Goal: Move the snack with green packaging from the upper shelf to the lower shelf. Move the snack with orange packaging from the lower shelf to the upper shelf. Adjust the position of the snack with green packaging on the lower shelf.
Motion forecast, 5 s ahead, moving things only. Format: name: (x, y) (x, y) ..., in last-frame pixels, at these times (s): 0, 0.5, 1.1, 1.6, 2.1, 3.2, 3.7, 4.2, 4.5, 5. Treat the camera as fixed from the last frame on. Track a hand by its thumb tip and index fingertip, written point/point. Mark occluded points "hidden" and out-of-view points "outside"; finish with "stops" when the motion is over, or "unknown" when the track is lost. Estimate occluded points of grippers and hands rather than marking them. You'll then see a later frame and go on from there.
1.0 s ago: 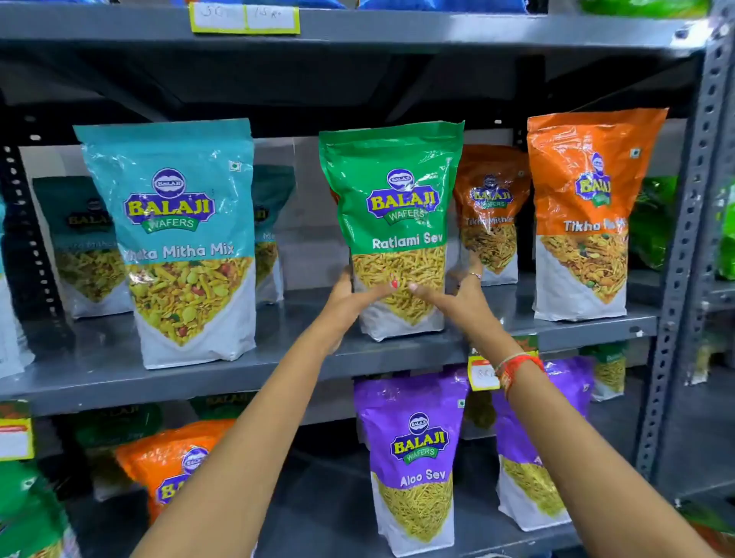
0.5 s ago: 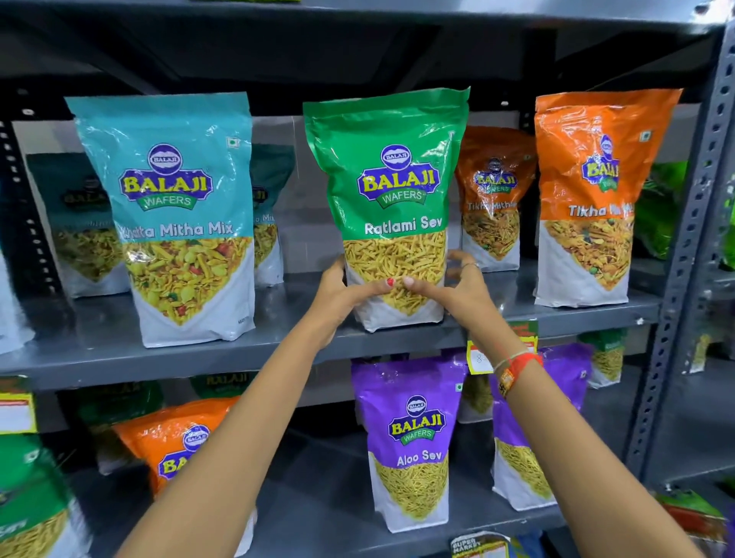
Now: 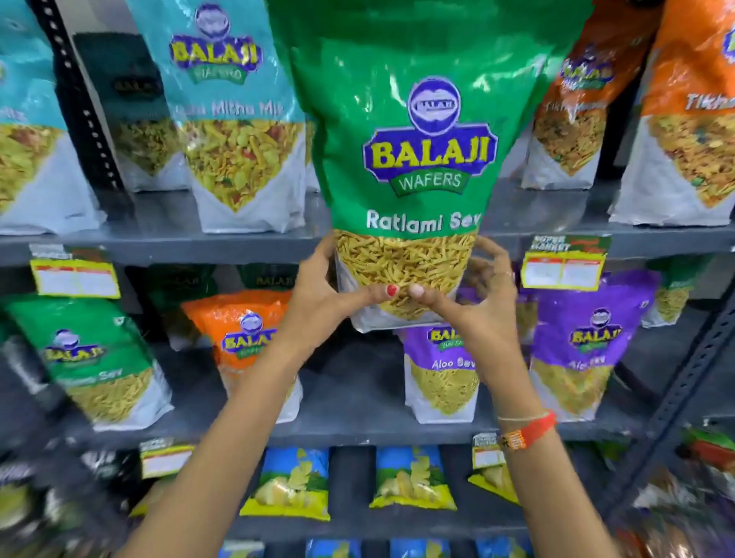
green Ratlami Sev snack bag: (416, 155) (358, 348) (348, 347) (351, 352) (351, 352) (351, 352) (351, 352) (351, 352) (339, 351) (293, 346)
orange Tikha Mitha Mix snack bag: (247, 347) (247, 347) (247, 347) (239, 342) (200, 354) (469, 40) (462, 92) (389, 200) stops
left hand: (394, 291)/(373, 239) (360, 407)/(335, 371) (342, 408)/(324, 381) (250, 402)/(229, 368) (208, 422)/(204, 397) (435, 159)/(410, 139) (449, 173)/(423, 158) (278, 361)/(275, 352) (289, 371)/(301, 369) (261, 381)/(263, 378)
right hand: (408, 293)/(460, 241) (353, 406)/(390, 378) (342, 399)/(382, 376) (250, 412)/(301, 378) (213, 421)/(251, 389) (450, 178)/(500, 139) (461, 186)/(506, 162) (360, 385)/(372, 368) (330, 387)/(358, 367) (285, 381)/(316, 362)

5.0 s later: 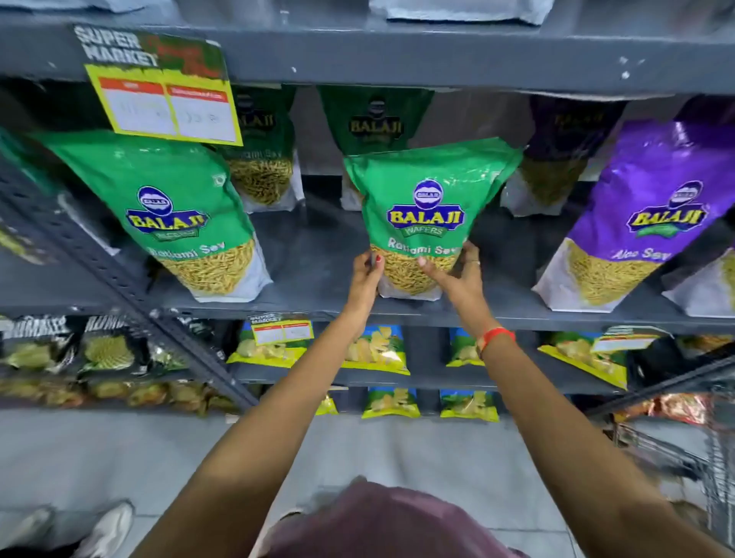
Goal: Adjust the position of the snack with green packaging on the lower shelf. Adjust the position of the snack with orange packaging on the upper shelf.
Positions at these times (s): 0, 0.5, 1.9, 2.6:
green Ratlami Sev snack bag: (423, 221) (371, 225) (476, 192) (476, 192)
left hand: (382, 260)/(381, 256) (332, 267)/(333, 262) outside outside
right hand: (417, 263)/(447, 241) (370, 266)/(404, 244) outside outside

